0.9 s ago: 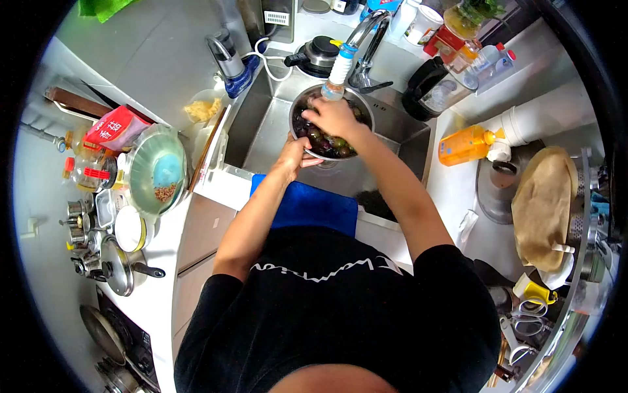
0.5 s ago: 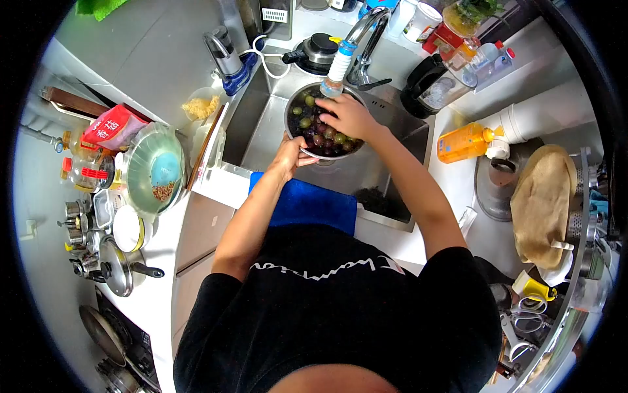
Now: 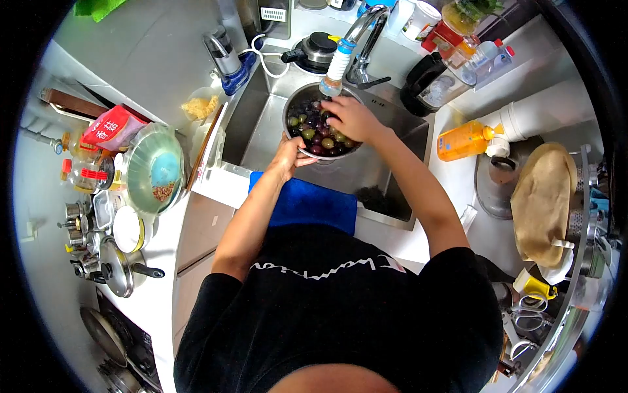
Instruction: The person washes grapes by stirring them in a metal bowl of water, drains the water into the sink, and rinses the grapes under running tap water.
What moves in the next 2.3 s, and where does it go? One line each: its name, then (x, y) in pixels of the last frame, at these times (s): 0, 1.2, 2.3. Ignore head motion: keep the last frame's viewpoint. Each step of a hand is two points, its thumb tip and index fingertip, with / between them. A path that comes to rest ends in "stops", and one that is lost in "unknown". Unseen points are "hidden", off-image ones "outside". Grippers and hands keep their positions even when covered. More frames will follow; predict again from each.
right hand: (328, 126)/(323, 111) (324, 120)/(319, 105) (308, 112)/(308, 108)

